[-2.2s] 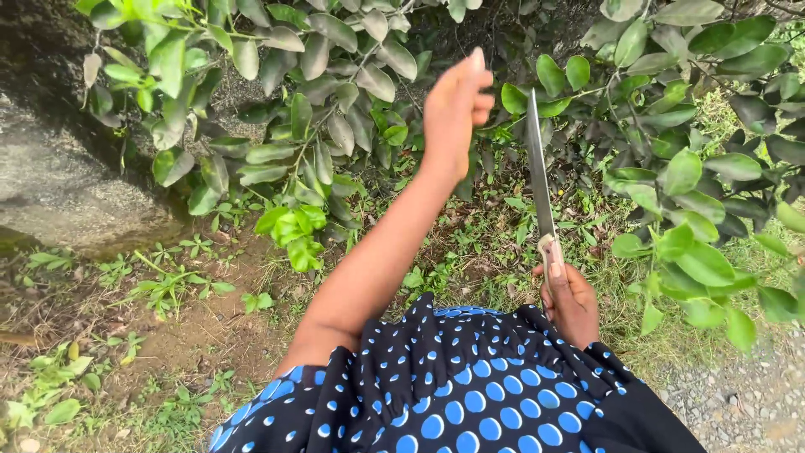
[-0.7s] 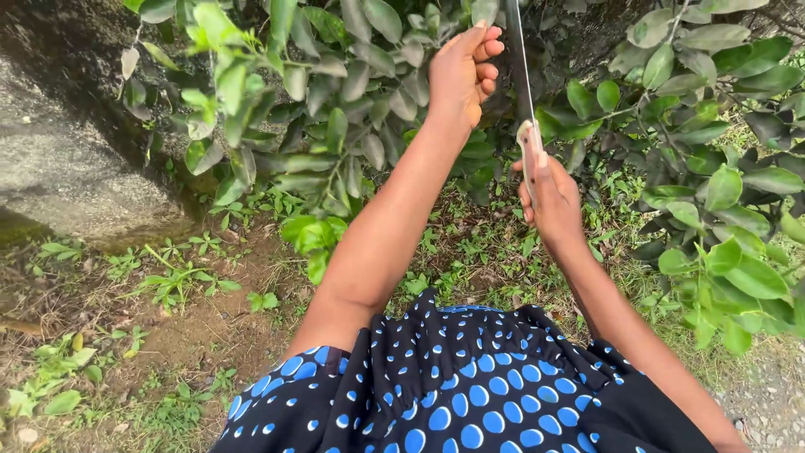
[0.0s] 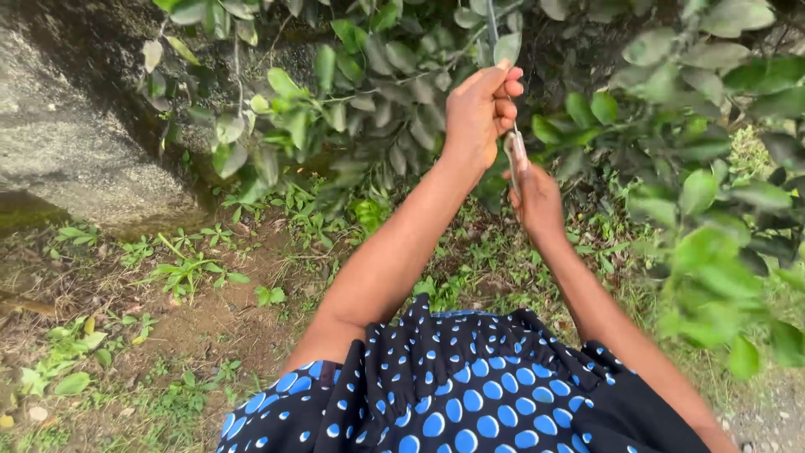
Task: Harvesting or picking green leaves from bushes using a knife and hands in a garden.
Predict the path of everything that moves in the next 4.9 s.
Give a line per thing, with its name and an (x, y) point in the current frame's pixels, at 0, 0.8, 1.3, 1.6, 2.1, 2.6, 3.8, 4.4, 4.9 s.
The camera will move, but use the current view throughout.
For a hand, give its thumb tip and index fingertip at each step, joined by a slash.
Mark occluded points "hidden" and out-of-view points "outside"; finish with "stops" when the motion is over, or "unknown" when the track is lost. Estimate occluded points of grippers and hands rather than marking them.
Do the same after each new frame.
long knife with wooden handle: (498, 38) (560, 126) (585, 132) (582, 129) (577, 93) (559, 66) (525, 105) (512, 137) (529, 133)
gray-green oval leaf: (507, 49) (495, 104) hidden hidden hidden hidden hidden hidden hidden
gray-green oval leaf: hidden hidden hidden hidden hidden (541, 11) (511, 94) hidden hidden
left hand: (503, 62)/(516, 70) (509, 114)/(507, 121) (576, 44)/(549, 79) outside/(582, 1) outside/(575, 11) (545, 19)/(558, 28) (509, 111)/(521, 125) (479, 155)/(476, 152) (487, 39)/(496, 47)
right hand: (522, 162)/(505, 174) (562, 201)/(534, 202) (578, 212)/(551, 206) (580, 207)/(551, 205) (578, 151)/(550, 157) (564, 122)/(538, 138) (534, 175)/(511, 181) (525, 202)/(498, 208) (536, 201)/(513, 204)

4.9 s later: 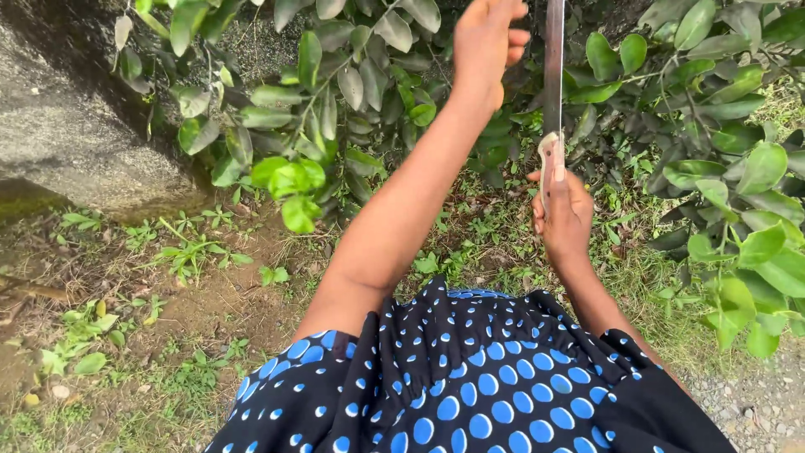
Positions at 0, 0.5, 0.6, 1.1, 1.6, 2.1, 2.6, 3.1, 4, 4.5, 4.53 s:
long knife with wooden handle: (553, 101) (568, 63) (569, 58) (553, 49) (539, 50) (512, 46) (513, 46) (521, 90) (539, 78) (513, 49) (511, 50)
small gray-green leaf: hidden hidden outside outside outside outside (508, 58) (499, 98) hidden hidden hidden
left hand: outside/(518, 4) outside outside outside outside (485, 5)/(495, 15) (503, 71)/(510, 79) (490, 88)/(488, 107) outside (480, 19)/(495, 21) (478, 19)/(493, 22)
right hand: (559, 176)/(533, 179) (573, 136)/(551, 141) (576, 130)/(552, 138) (565, 122)/(543, 132) (552, 121)/(532, 128) (525, 112)/(508, 121) (524, 126)/(504, 136) (535, 164)/(513, 168) (554, 155)/(533, 161) (532, 120)/(507, 129) (531, 118)/(505, 128)

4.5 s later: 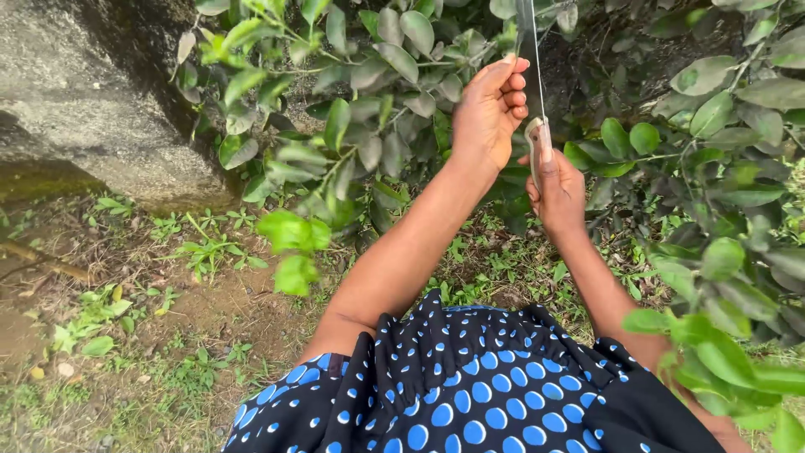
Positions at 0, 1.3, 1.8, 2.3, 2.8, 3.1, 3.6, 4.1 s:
long knife with wooden handle: (535, 91) (496, 109) (552, 158) (570, 202) (592, 212) (601, 220) (634, 233) (646, 236)
pale green oval leaf: (508, 42) (514, 146) (521, 173) hidden hidden hidden hidden hidden
left hand: (506, 61)/(520, 64) (500, 165)/(514, 168) (511, 190)/(521, 199) (520, 186)/(525, 188) (528, 180)/(532, 184) (524, 176)/(534, 188) (532, 168)/(545, 188) (574, 156)/(577, 164)
right hand: (548, 154)/(523, 161) (516, 186)/(501, 202) (554, 237)/(529, 232) (569, 281)/(543, 276) (585, 290)/(558, 282) (589, 300)/(563, 290) (606, 308)/(580, 294) (616, 310)/(588, 294)

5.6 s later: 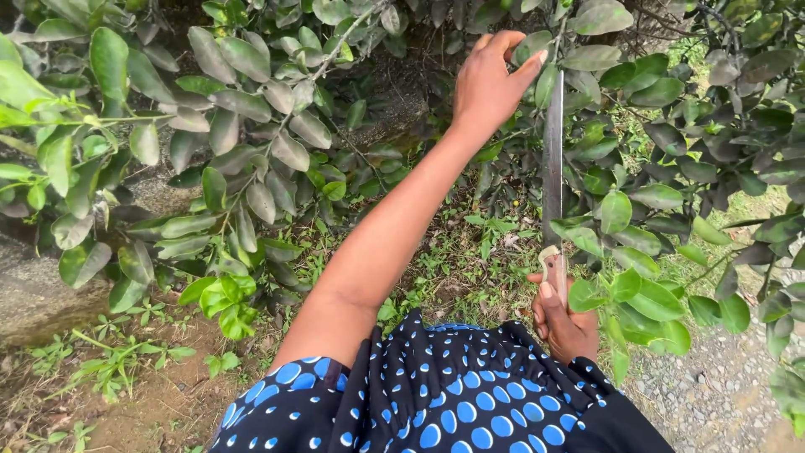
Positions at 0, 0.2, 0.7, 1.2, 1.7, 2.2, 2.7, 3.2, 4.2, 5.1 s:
long knife with wooden handle: (552, 201) (562, 206) (630, 282) (616, 194) (599, 84) (563, 65) (568, 97) (652, 108) (648, 202) (660, 192)
dusty green broad leaf: (532, 48) (539, 41) (543, 52) (539, 57) (532, 58) (528, 59) (519, 76) (521, 79) (484, 140) hidden
left hand: (542, 58)/(521, 41) (547, 56)/(522, 41) (534, 55)/(526, 50) (534, 59)/(526, 58) (530, 60)/(522, 57) (523, 66)/(518, 61) (507, 74)/(500, 69) (512, 81)/(506, 78) (488, 147)/(483, 136) (519, 77)/(504, 68)
right hand: (551, 287)/(535, 278) (571, 309)/(551, 290) (683, 396)/(655, 370) unknown

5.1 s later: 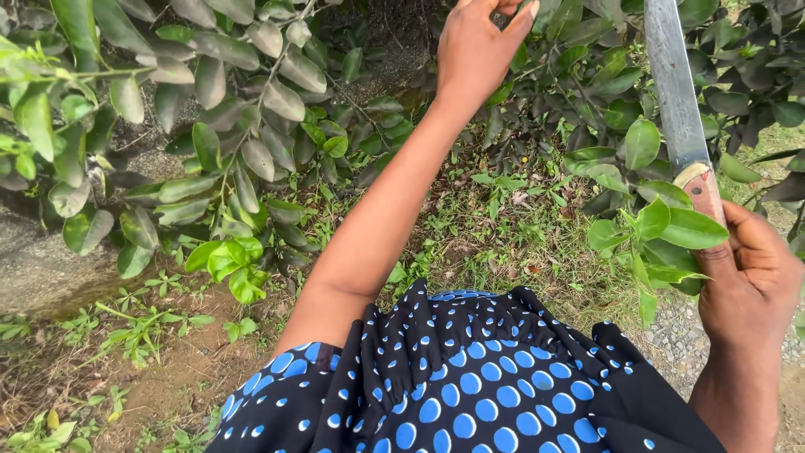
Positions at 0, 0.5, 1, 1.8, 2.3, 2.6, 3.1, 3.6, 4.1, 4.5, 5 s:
long knife with wooden handle: (684, 132) (694, 105) (668, 35) (580, 9) (586, 14) (590, 19) (595, 31) (690, 80) (677, 189) (648, 210) (651, 180)
dark green oval leaf: hidden (548, 7) outside (536, 4) (541, 13) (542, 15) (544, 18) (520, 104) (505, 163) hidden hidden
left hand: (529, 11)/(512, 2) outside outside/(529, 5) (532, 3)/(523, 7) (531, 6)/(522, 12) (531, 8)/(525, 9) (535, 18)/(525, 20) (513, 105)/(505, 104) (503, 164)/(504, 154) (506, 176)/(500, 153) (472, 184)/(468, 184)
right hand: (702, 226)/(705, 204) (708, 202)/(709, 182) (705, 106)/(717, 85) (618, 54)/(631, 43) (624, 55)/(635, 44) (632, 60)/(641, 44) (622, 79)/(635, 65) (687, 162)/(683, 147) (660, 273)/(650, 255) (645, 288)/(630, 271) (638, 282)/(635, 265)

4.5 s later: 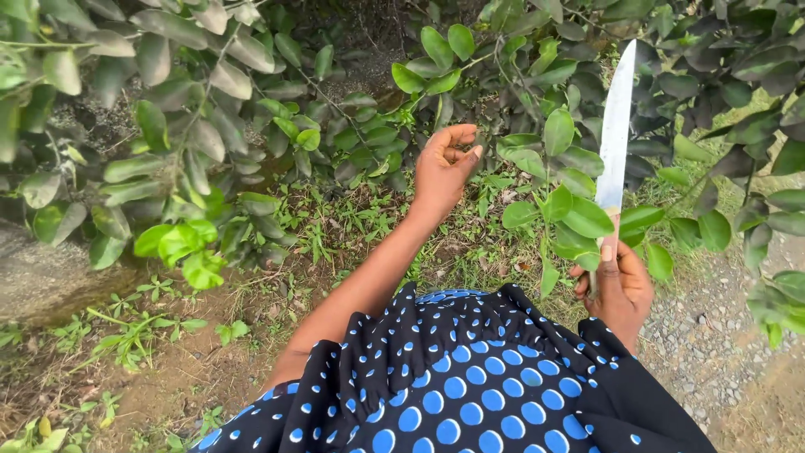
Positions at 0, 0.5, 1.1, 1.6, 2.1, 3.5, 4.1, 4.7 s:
long knife with wooden handle: (611, 176) (613, 147) (524, 182) (513, 213) (494, 236) (477, 108) (460, 66) (420, 35)
left hand: (480, 149)/(474, 127) (445, 152)/(442, 154) (370, 179)/(370, 177) (383, 187)/(384, 184) (388, 187)/(390, 184) outside outside outside
right hand: (609, 250)/(597, 237) (603, 244)/(601, 231) (546, 265)/(550, 243) (537, 283)/(543, 265) (523, 301)/(531, 281) (485, 184)/(481, 182) (470, 133)/(472, 133) (429, 98)/(439, 92)

